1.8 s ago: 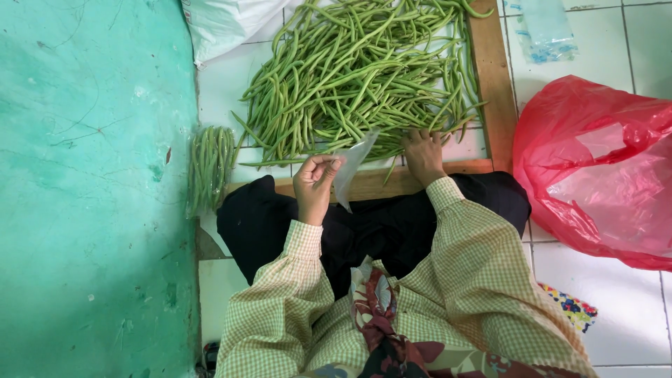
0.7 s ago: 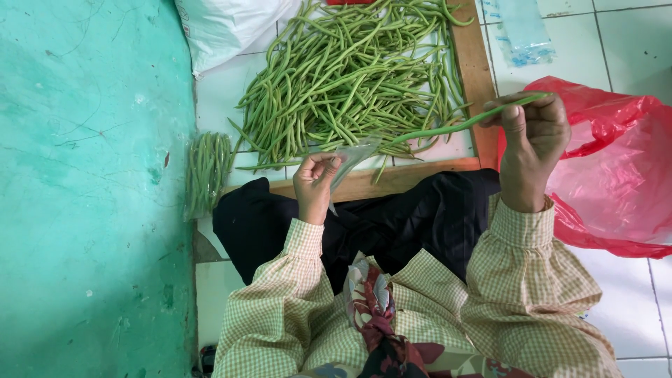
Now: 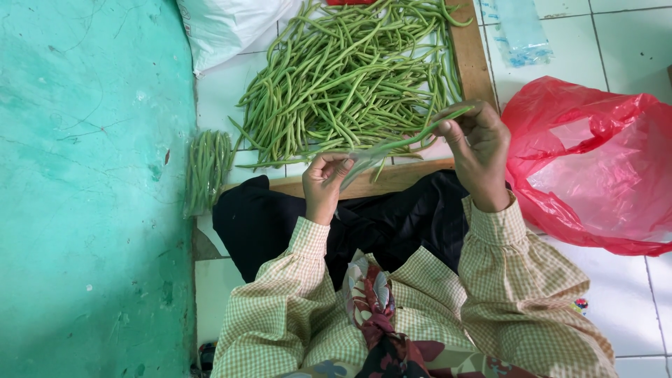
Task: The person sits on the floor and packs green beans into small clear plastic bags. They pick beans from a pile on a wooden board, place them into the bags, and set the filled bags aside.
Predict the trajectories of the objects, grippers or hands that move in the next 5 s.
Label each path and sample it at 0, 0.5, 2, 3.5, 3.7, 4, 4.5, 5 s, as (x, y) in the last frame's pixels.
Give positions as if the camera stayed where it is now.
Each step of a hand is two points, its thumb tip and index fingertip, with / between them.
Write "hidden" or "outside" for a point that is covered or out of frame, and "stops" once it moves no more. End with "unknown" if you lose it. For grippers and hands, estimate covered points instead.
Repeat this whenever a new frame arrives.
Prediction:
small clear plastic bag: (359, 166) (361, 165) (343, 157) (361, 163) (356, 164) (355, 163) (345, 157) (334, 159)
long wavy green bean: (410, 141) (367, 157) hidden hidden hidden hidden hidden hidden
green bean: hidden hidden hidden (376, 151) (366, 156) (357, 159) hidden hidden
left hand: (353, 157)/(347, 154) (352, 156)/(349, 154) (336, 149)/(332, 146) (352, 154)/(346, 153) (349, 154)/(344, 153) (346, 154)/(340, 153) (338, 152)/(331, 150) (324, 152)/(318, 150)
right hand: (440, 118)/(445, 115) (388, 142)/(385, 133) (384, 141)/(385, 135) (382, 136)/(387, 130) (373, 146)/(381, 141) (373, 149)/(379, 129) (393, 149)/(391, 141) (395, 151)/(392, 146)

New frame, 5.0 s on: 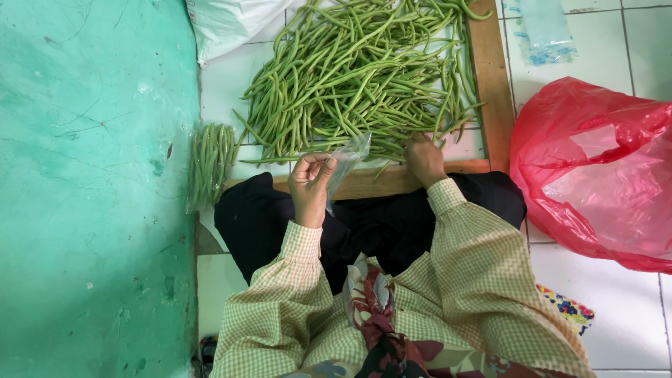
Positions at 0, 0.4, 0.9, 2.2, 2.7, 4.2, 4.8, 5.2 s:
small clear plastic bag: (345, 164) (353, 165) (359, 168) (390, 168) (387, 175) (409, 158) (408, 177) (417, 180)
pale green bean: hidden (418, 139) (436, 129) (406, 158) (397, 167) (404, 154) (403, 181) (416, 180)
left hand: (335, 157)/(329, 154) (341, 158)/(335, 155) (348, 159)/(343, 157) (380, 160)/(375, 158) (376, 160)/(372, 157) (391, 190)/(393, 182) (395, 188)/(405, 172) (419, 228)/(421, 215)
right hand: (407, 152)/(404, 146) (450, 149)/(451, 143) (464, 143)/(464, 132) (437, 139)/(428, 150) (399, 164)/(399, 152) (427, 161)/(427, 155) (424, 161)/(421, 152) (435, 154)/(433, 143)

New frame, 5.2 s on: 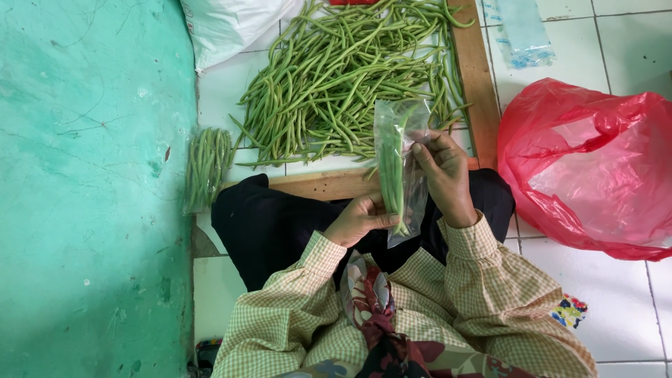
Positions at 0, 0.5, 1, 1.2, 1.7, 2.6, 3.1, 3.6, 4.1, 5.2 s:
small clear plastic bag: (400, 171) (391, 156) (390, 155) (389, 158) (397, 170) (391, 173) (406, 172) (416, 173) (413, 175) (413, 186)
pale green bean: (399, 171) (392, 154) (389, 154) (386, 159) hidden hidden hidden hidden hidden hidden
left hand: (404, 218)/(406, 206) (400, 215)/(393, 195) (397, 205)/(389, 182) (383, 198)/(386, 183) (401, 220)/(395, 197) (379, 206)/(381, 197) (384, 211)/(390, 191) (394, 215)/(398, 204) (393, 210)/(391, 194) (391, 209)/(389, 196)
right hand: (416, 145)/(414, 135) (408, 153)/(416, 137) (408, 155)/(418, 141) (404, 160)/(415, 141) (413, 148)/(425, 116) (414, 174)/(414, 126) (432, 141)/(440, 137) (436, 144)/(449, 141) (453, 147)/(454, 147) (434, 166)/(434, 150)

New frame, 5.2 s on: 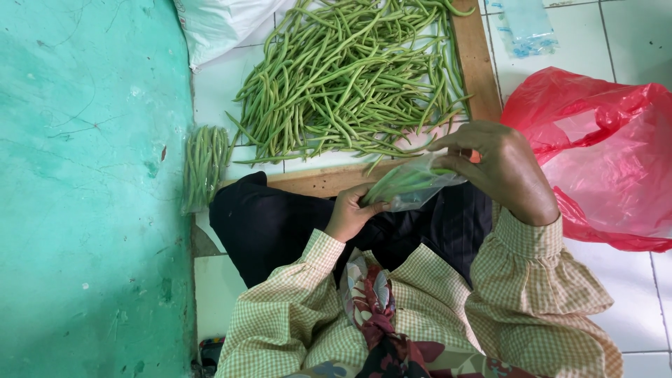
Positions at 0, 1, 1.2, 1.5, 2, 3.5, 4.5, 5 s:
small clear plastic bag: (412, 183) (390, 148) (384, 151) (361, 156) (287, 122) (338, 142) (377, 151) (386, 144)
long green bean: hidden hidden hidden hidden hidden (444, 87) (547, 66) (463, 88)
left hand: (390, 205)/(388, 192) (376, 173)/(389, 169) (372, 179)/(378, 166) (365, 193)/(361, 187) (307, 153)/(302, 149) (351, 175)/(346, 167) (372, 177)/(366, 172) (380, 174)/(372, 167)
right hand: (432, 163)/(432, 146) (393, 148)/(396, 147) (385, 152)/(389, 152) (380, 149)/(380, 147) (397, 144)/(399, 130) (468, 127)/(466, 118) (480, 92)/(473, 81) (422, 120)/(422, 108)

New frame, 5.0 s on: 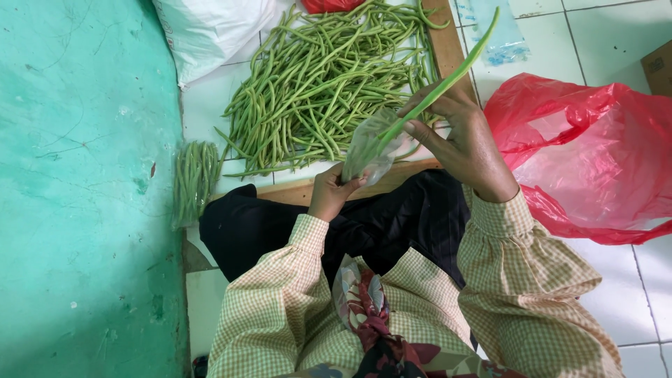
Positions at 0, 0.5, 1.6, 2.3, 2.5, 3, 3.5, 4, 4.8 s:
small clear plastic bag: (373, 149) (388, 145) (400, 131) (390, 136) (387, 137) (387, 147) (380, 162) (347, 151) (298, 136)
long green bean: (438, 91) (421, 117) (409, 122) (402, 141) (398, 145) (391, 160) (390, 174) hidden hidden
left hand: (368, 179)/(360, 172) (383, 177)/(376, 168) (396, 175)/(395, 153) (387, 180)/(387, 162) (385, 181)/(386, 166) (384, 182)/(388, 172) (389, 199)/(393, 180) (346, 184)/(338, 173) (312, 169)/(302, 163)
right hand: (402, 123)/(401, 112) (416, 122)/(416, 114) (421, 106)/(413, 96) (406, 100)/(417, 92) (397, 117)/(396, 112) (392, 130)/(391, 127) (395, 139)/(398, 127) (371, 136)/(380, 128) (396, 120)/(402, 112)

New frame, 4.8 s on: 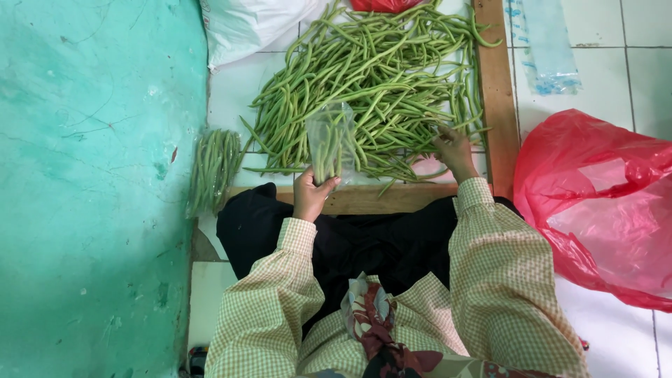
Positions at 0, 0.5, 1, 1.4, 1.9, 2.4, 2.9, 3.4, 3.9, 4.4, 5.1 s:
small clear plastic bag: (332, 142) (337, 146) (375, 166) (398, 170) (402, 174) (403, 173) (390, 166) (388, 171) (371, 176) (332, 170) (332, 168)
long green bean: hidden (461, 126) (546, 101) (486, 133) (468, 165) (427, 186) hidden hidden hidden hidden hidden
left hand: (341, 179)/(332, 171) (345, 181)/(337, 174) (370, 199)/(363, 189) (381, 202)/(377, 184) (390, 206)/(383, 192) (394, 211)/(389, 196) (399, 213)/(393, 200) (374, 184)/(389, 173) (399, 204)/(385, 179) (354, 185)/(344, 174) (353, 179)/(342, 169)
right hand: (433, 136)/(439, 128) (442, 148)/(460, 131) (500, 124)/(510, 114) (465, 153)/(475, 139) (458, 164)/(457, 160) (448, 171)/(448, 164) (450, 168)/(455, 139) (415, 176)/(413, 173) (389, 182)/(392, 181) (416, 178)/(414, 169) (410, 161)/(414, 154)

